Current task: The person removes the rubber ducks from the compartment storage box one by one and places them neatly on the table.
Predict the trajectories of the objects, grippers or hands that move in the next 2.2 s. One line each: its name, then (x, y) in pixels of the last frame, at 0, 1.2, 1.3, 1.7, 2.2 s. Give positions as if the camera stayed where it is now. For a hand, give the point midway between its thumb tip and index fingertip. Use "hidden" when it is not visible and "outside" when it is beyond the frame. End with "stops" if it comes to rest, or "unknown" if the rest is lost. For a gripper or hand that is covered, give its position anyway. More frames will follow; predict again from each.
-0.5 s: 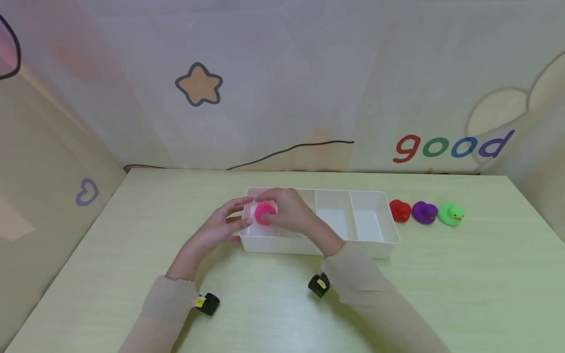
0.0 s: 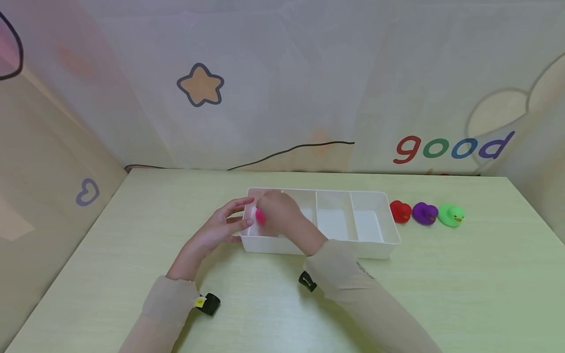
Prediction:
pink rubber duck: (260, 216) (273, 204) (278, 204) (310, 201) (352, 198)
right hand: (265, 216) (276, 205) (281, 204) (311, 198) (351, 195)

